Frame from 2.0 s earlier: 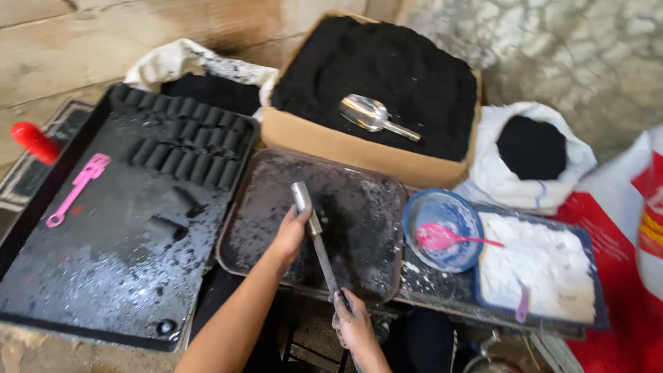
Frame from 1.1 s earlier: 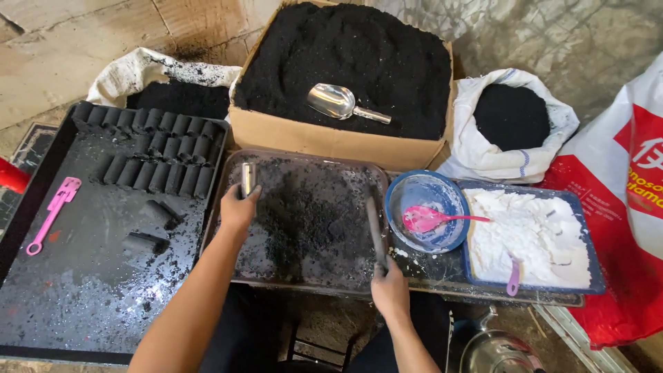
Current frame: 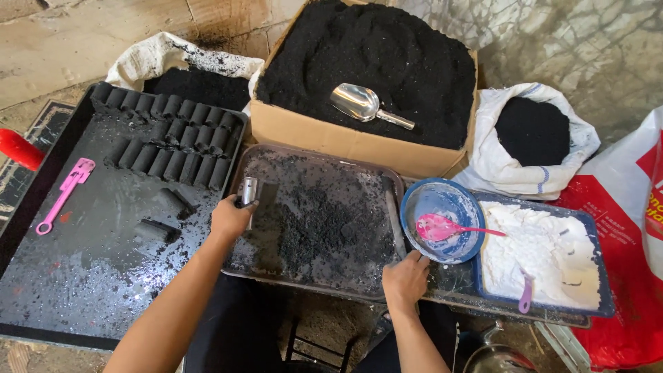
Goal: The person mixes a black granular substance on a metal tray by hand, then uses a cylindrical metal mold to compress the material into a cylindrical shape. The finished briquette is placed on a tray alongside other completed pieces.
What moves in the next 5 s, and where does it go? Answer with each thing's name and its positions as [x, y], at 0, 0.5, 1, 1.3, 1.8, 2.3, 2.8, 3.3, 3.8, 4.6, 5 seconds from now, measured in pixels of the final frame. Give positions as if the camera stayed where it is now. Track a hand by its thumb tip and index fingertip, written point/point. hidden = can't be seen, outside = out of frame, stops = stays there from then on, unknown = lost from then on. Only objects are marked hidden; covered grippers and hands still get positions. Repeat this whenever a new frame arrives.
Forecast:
cylindrical metal mold: [248, 200] [253, 172] stops
small heap of black granular mixture: [317, 224] [317, 224] [317, 224] [312, 225] [314, 218] [306, 215] [305, 221] [307, 224] [302, 221] [311, 220] [307, 213]
left hand: [256, 202]/[236, 196] [251, 187]/[246, 172] [270, 221]/[275, 187] [289, 267]/[284, 210] [292, 261]/[286, 200] [301, 256]/[297, 197] [304, 252]/[297, 199] [295, 251]/[294, 202] [277, 260]/[280, 201] [311, 251]/[303, 197] [301, 253]/[267, 200]
right hand: [399, 264]/[412, 257] [394, 265]/[406, 245] [363, 251]/[368, 230] [352, 236]/[364, 219] [347, 225]/[356, 208] [319, 222]/[326, 201] [314, 217]/[320, 196] [318, 250]/[329, 212] [326, 246]/[338, 210] [315, 240]/[321, 211] [347, 246]/[370, 234]

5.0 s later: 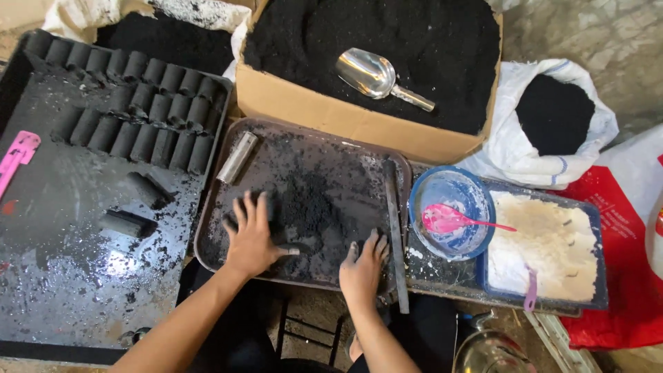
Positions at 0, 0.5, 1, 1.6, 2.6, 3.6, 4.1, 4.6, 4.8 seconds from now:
left hand: [302, 255]/[262, 193] [303, 242]/[289, 175] [294, 238]/[299, 201] [286, 220]/[287, 178] [301, 273]/[301, 203] [304, 223]/[267, 183] [306, 197]/[295, 163] [301, 238]/[307, 189] [297, 227]/[309, 191]
right hand: [354, 245]/[378, 230] [318, 193]/[321, 173] [312, 234]/[305, 202] [311, 208]/[302, 190] [329, 269]/[330, 217] [348, 234]/[372, 220] [349, 192]/[355, 178] [315, 233]/[313, 197] [319, 223]/[313, 200]

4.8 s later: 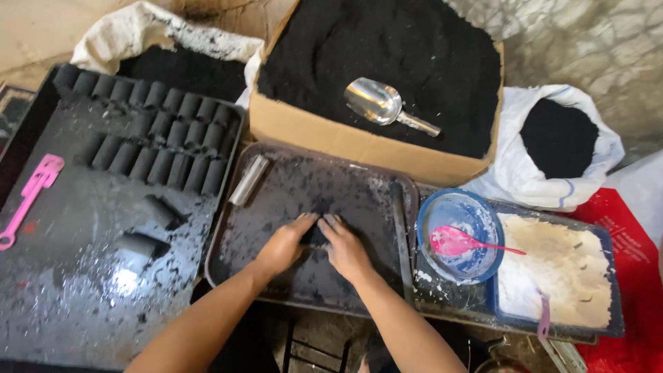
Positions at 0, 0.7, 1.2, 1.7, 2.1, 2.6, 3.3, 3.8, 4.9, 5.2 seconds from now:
small heap of black granular mixture: [316, 233] [315, 225] [319, 227] [317, 227] [314, 223] [318, 219] [317, 221] [316, 225] [306, 222] [311, 232]
left hand: [305, 250]/[317, 215] [301, 220]/[311, 208] [296, 257]/[301, 205] [295, 230]/[300, 220] [310, 260]/[282, 217] [313, 230]/[298, 186] [312, 248]/[302, 191] [310, 262]/[306, 201] [297, 246]/[309, 196] [299, 245]/[309, 218]
right hand: [326, 246]/[321, 223] [333, 223]/[324, 206] [349, 238]/[342, 209] [337, 228]/[334, 221] [327, 238]/[344, 219] [341, 235]/[356, 217] [342, 263]/[361, 232] [347, 274]/[361, 235] [316, 225]/[318, 197] [320, 249]/[314, 220]

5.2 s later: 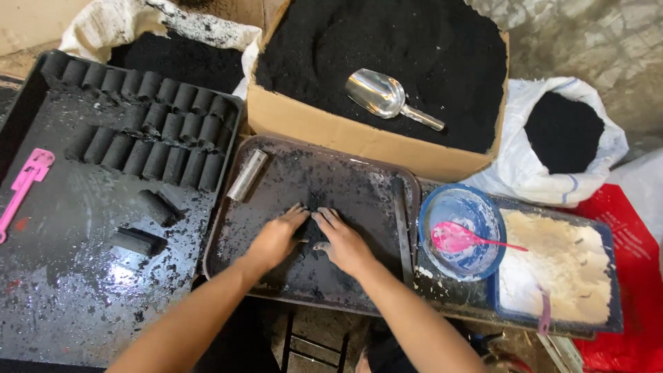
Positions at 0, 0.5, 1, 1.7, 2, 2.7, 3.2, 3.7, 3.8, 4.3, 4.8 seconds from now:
left hand: [298, 242]/[309, 214] [300, 214]/[314, 199] [297, 225]/[306, 207] [313, 255]/[310, 200] [304, 256]/[301, 194] [292, 251]/[302, 211] [292, 240]/[299, 208] [302, 252]/[313, 230] [299, 247]/[313, 231] [302, 225]/[313, 214] [316, 246]/[283, 214]
right hand: [320, 245]/[314, 216] [334, 213]/[323, 196] [329, 237]/[317, 211] [320, 221]/[326, 198] [304, 210]/[302, 200] [325, 215]/[315, 200] [324, 230]/[313, 200] [326, 252]/[319, 230] [331, 246]/[321, 231] [331, 215]/[323, 203] [335, 245]/[344, 224]

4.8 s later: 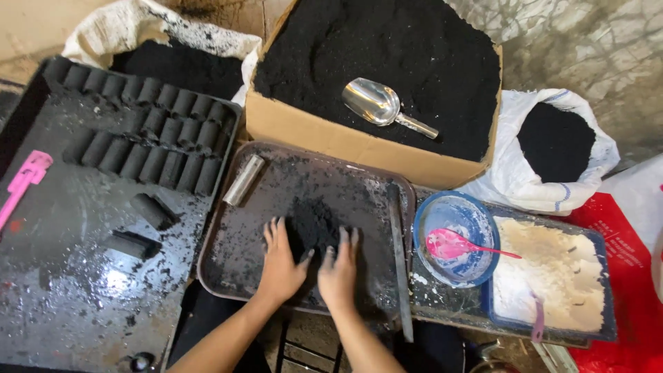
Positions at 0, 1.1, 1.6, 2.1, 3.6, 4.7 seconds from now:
cylindrical metal mold: [243, 180] [243, 180] [243, 180] [243, 180] [243, 180] [258, 183]
left hand: [313, 251]/[281, 219] [286, 278]/[303, 215] [293, 233]/[304, 218] [309, 226]/[303, 198] [297, 233]/[300, 227] [261, 203]/[250, 171]
right hand: [332, 250]/[342, 229] [323, 265]/[318, 222] [329, 230]/[331, 225] [324, 232]/[323, 229] [331, 239]/[326, 224] [337, 250]/[335, 234]

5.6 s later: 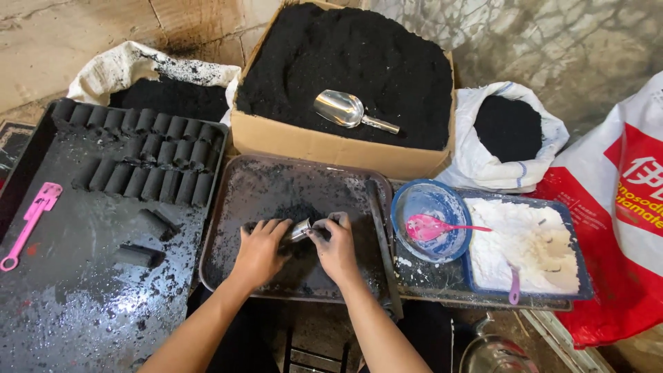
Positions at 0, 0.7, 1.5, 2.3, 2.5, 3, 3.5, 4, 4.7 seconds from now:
cylindrical metal mold: [295, 233] [304, 248] [357, 233] [352, 230] stops
left hand: [285, 254]/[290, 224] [308, 268]/[302, 236] [322, 253]/[317, 222] [306, 242]/[310, 219] [294, 234]/[300, 221] [307, 245]/[302, 209] [313, 246]/[306, 212] [293, 232]/[290, 224] [319, 249]/[319, 244]
right hand: [309, 233]/[316, 230] [345, 257]/[340, 233] [344, 239]/[348, 229] stops

